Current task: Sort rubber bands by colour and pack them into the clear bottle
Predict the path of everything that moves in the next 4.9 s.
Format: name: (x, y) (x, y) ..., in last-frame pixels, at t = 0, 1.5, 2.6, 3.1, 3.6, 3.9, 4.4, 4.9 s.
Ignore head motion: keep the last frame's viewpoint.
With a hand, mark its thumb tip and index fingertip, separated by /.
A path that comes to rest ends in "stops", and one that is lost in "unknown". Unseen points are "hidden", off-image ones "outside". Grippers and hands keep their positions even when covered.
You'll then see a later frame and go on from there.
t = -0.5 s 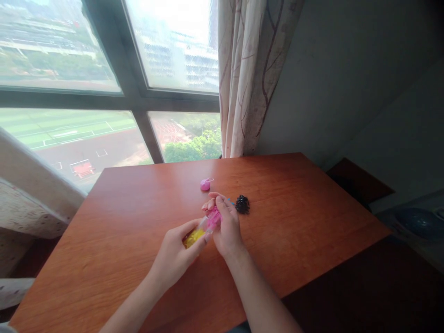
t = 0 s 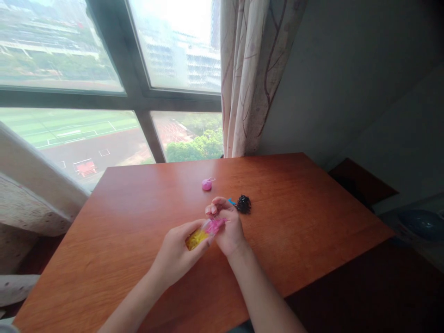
clear plastic bottle: (201, 235) (201, 236) (202, 239) (201, 238) (198, 235) (198, 232) (198, 226) (198, 231)
bunch of pink rubber bands: (215, 226) (219, 225) (218, 229) (215, 226) (211, 224) (209, 223) (205, 218) (198, 231)
left hand: (211, 237)/(212, 231) (210, 242)/(213, 229) (209, 246)/(214, 232) (209, 242)/(211, 234) (208, 238)/(209, 228) (207, 236)/(209, 221) (205, 233)/(207, 213) (201, 234)/(207, 219)
right hand: (216, 216)/(216, 203) (223, 206)/(223, 191) (232, 194)/(210, 202) (231, 196)/(209, 204) (217, 212)/(217, 190) (213, 217)/(212, 200) (225, 205)/(212, 203) (222, 240)/(198, 223)

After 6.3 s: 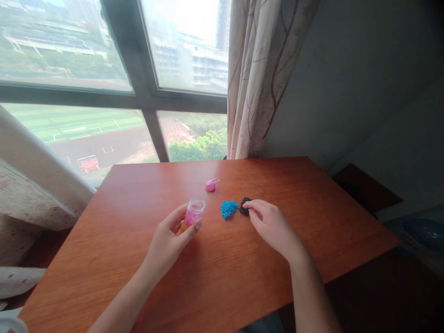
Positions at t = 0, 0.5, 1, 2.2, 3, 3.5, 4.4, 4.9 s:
clear plastic bottle: (192, 216) (194, 217) (193, 216) (201, 223) (212, 236) (211, 237) stops
bunch of pink rubber bands: (193, 218) (194, 219) (193, 218) (200, 224) (209, 239) (208, 239) (205, 242) (205, 242)
bunch of blue rubber bands: (229, 209) (229, 209) hidden (249, 203) (241, 214) (239, 218) stops
left hand: (201, 223)/(198, 206) (203, 224)/(198, 206) (202, 224)/(198, 206) (207, 229)/(206, 213) (216, 244)/(219, 229) (215, 242)/(219, 229) (214, 245)/(218, 233) (214, 245)/(217, 233)
right hand: (254, 212)/(242, 209) (232, 209)/(232, 201) (213, 208)/(221, 202) (248, 179)/(247, 193) (240, 193)/(242, 202) (239, 191)/(238, 204) (233, 195)/(234, 206) (234, 193)/(233, 204)

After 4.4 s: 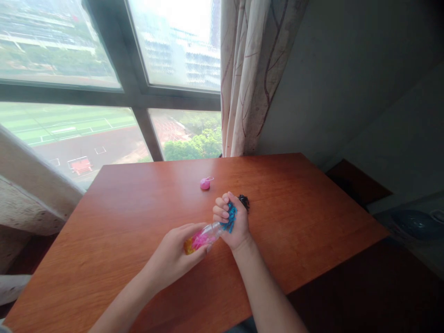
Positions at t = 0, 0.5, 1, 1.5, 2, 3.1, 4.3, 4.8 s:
bunch of blue rubber bands: (229, 217) (229, 217) (225, 221) (224, 221) (222, 222) (223, 218) (223, 218) (220, 222)
right hand: (228, 193)/(229, 204) (229, 191)/(228, 202) (225, 193)/(222, 208) (236, 190)/(230, 205) (232, 190)/(226, 207) (226, 203)/(225, 199) (229, 193)/(222, 201) (223, 211)/(223, 198)

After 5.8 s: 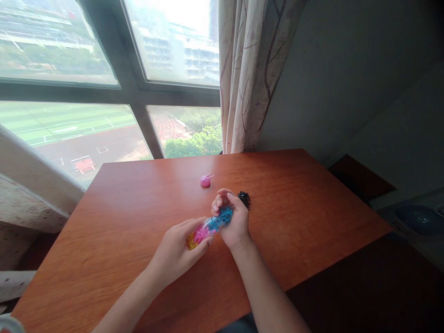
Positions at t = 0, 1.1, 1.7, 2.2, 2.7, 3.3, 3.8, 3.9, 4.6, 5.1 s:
bunch of blue rubber bands: (221, 219) (216, 218) (214, 220) (218, 218) (220, 221) (219, 222) (216, 225) stops
left hand: (210, 237)/(214, 224) (211, 233)/(212, 226) (209, 232)/(210, 225) (211, 233)/(213, 223) (211, 238)/(216, 223) (211, 238)/(215, 224) (207, 239)/(212, 231) (206, 241)/(211, 234) (208, 241)/(213, 225) (205, 244)/(213, 227)
right hand: (228, 195)/(222, 196) (220, 207)/(221, 195) (217, 211)/(221, 202) (224, 206)/(225, 203) (229, 192)/(225, 191) (224, 213)/(224, 197) (218, 215)/(212, 207) (220, 207)/(212, 205) (222, 195)/(207, 193) (224, 193)/(213, 193)

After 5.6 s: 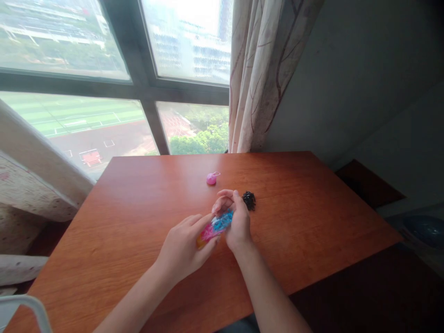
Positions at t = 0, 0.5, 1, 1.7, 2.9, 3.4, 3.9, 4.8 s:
clear plastic bottle: (210, 232) (207, 228) (204, 227) (204, 226) (211, 229) stops
bunch of pink rubber bands: (208, 234) (206, 230) (203, 229) (202, 227) (211, 230) (206, 229) stops
bunch of blue rubber bands: (223, 221) (220, 218) (215, 218) (217, 213) (220, 219) (214, 220) (213, 228) (212, 227)
right hand: (235, 191)/(221, 196) (229, 208)/(228, 184) (221, 217)/(220, 193) (235, 191)/(229, 191) (241, 180)/(222, 167) (218, 218)/(212, 200) (214, 226)/(204, 212) (213, 224)/(208, 211)

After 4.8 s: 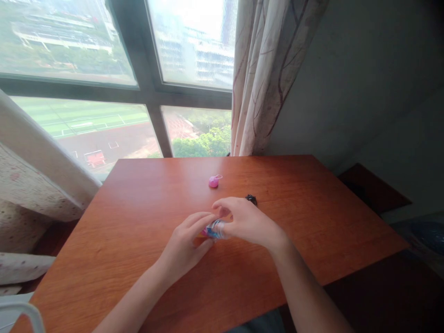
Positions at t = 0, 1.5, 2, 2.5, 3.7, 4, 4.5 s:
clear plastic bottle: (212, 230) (203, 216) (204, 217) (206, 217) (220, 207) (219, 209) (217, 212)
bunch of pink rubber bands: (207, 231) (200, 220) (201, 220) (203, 220) (215, 211) (213, 212) (210, 216)
bunch of blue rubber bands: (214, 229) (206, 210) (208, 211) (210, 213) (225, 204) (222, 205) (220, 209)
left hand: (208, 236)/(219, 219) (208, 224)/(210, 205) (208, 225)/(210, 208) (209, 225)/(211, 207) (222, 217)/(228, 201) (219, 217)/(226, 201) (215, 220)/(224, 205)
right hand: (216, 226)/(211, 213) (242, 205)/(245, 189) (241, 200)/(245, 200) (242, 198)/(245, 205) (247, 179)/(244, 189) (243, 180)/(241, 191) (235, 183)/(234, 193)

